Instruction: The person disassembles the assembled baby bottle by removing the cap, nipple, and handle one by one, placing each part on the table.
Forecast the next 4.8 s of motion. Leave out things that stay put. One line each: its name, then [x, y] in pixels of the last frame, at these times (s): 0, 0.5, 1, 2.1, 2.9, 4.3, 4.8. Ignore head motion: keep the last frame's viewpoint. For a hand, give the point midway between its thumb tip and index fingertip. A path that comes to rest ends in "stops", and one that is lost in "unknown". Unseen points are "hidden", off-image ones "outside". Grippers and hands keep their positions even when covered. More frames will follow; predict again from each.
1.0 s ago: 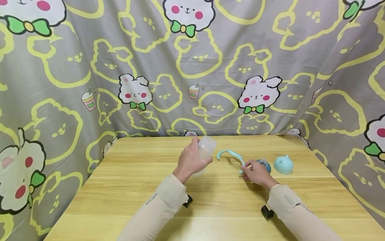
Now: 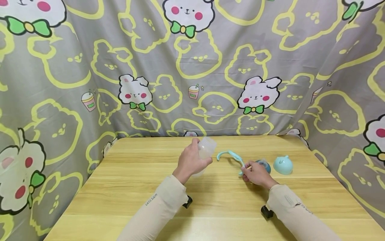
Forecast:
translucent baby bottle body: [203, 153] [203, 153] [203, 153] [202, 154] [196, 158] stops
left hand: [206, 151] [206, 151] [206, 151] [205, 152] [198, 154] [194, 154] [194, 154]
right hand: [244, 171] [244, 171] [244, 171] [244, 171] [253, 170] [272, 171] [270, 172]

